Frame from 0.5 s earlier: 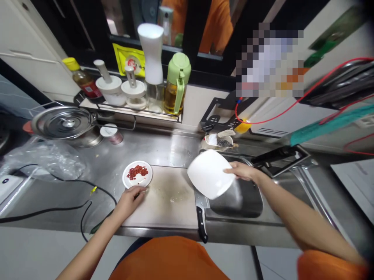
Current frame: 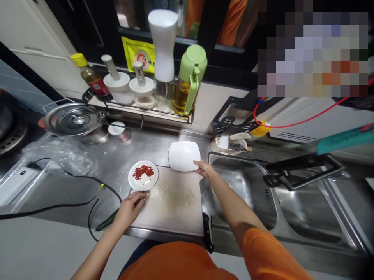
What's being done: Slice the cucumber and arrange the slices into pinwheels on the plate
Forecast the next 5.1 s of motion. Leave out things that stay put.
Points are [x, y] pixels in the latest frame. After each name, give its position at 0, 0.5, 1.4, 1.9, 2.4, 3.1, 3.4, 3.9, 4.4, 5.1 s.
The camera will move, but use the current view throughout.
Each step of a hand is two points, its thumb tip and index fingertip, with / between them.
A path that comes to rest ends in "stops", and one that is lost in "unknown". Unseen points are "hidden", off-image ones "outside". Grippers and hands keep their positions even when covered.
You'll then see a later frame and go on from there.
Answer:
dark green cucumber: [116, 215] [120, 212] [164, 206] [159, 207] [159, 209] [158, 207] stops
black-handled kitchen knife: [206, 214] [206, 214] [205, 199] [209, 201] [187, 199] [188, 203] [188, 205] [188, 205] [188, 203] [186, 199]
left hand: [145, 198]/[147, 196] [139, 196]/[141, 194] [174, 202]/[174, 198] [174, 201]/[177, 192] [174, 203]/[177, 193] stops

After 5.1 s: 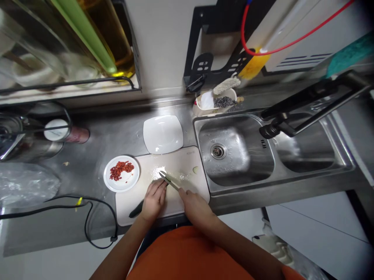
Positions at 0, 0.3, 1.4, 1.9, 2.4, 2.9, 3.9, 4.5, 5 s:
black-handled kitchen knife: [175, 185] [172, 182] [179, 190] [179, 190] [177, 187] [172, 182] [180, 191] [178, 189] [175, 186]
right hand: [189, 198]/[182, 195] [185, 194]/[178, 191] [197, 208]/[186, 200] [196, 207]/[186, 201] [193, 201]/[184, 198] [185, 194]/[178, 192] [197, 208]/[186, 202] [194, 204]/[185, 200] [192, 201]/[183, 198]

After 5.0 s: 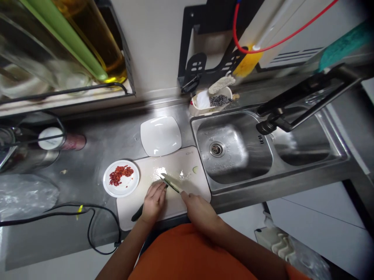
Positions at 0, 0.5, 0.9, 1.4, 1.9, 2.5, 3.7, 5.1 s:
right hand: [193, 202]/[184, 199] [185, 195]/[178, 193] [190, 198]/[182, 193] [195, 205]/[187, 202] [194, 205]/[186, 201] [191, 201]/[183, 198] [195, 207]/[186, 203] [191, 202]/[184, 200]

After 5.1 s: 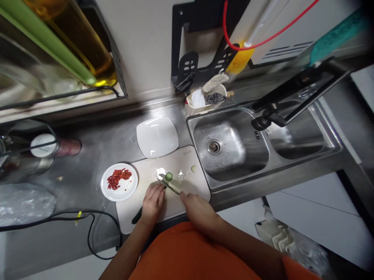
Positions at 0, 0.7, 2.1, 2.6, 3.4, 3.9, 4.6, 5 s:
right hand: [191, 201]/[183, 200] [183, 194]/[176, 192] [192, 204]/[185, 203] [188, 200]/[181, 199] [188, 196]/[181, 192] [193, 206]/[186, 204] [190, 203]/[183, 201] [187, 199]/[180, 197]

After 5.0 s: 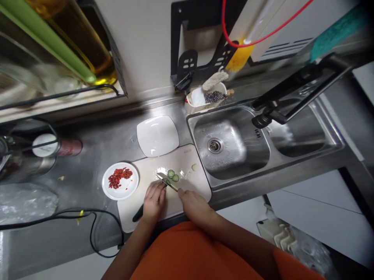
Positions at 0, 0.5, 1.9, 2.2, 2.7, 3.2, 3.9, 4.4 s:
dark green cucumber: [148, 201] [149, 201] [148, 203] [148, 202] [148, 202] [136, 218] [123, 222] [123, 222]
black-handled kitchen knife: [172, 186] [173, 183] [177, 191] [175, 189] [169, 184] [171, 185] [186, 188] [191, 191]
left hand: [163, 190]/[166, 184] [163, 190]/[166, 183] [163, 190]/[165, 184] [163, 190]/[165, 184] [163, 190]/[165, 184] [149, 202]/[150, 192] [173, 194]/[170, 187] [176, 176]/[173, 176]
right hand: [187, 197]/[181, 196] [187, 195]/[180, 192] [193, 203]/[186, 202] [190, 200]/[184, 199] [182, 194]/[177, 194] [186, 195]/[179, 192] [189, 190]/[185, 187] [192, 193]/[189, 193]

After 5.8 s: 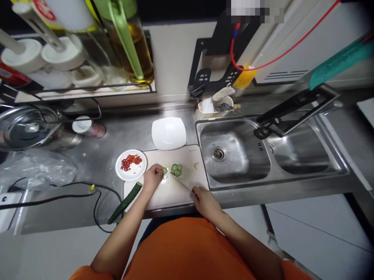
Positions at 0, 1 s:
black-handled kitchen knife: [185, 186] [174, 185]
right hand: [195, 195]/[193, 195] [186, 196]/[180, 190]

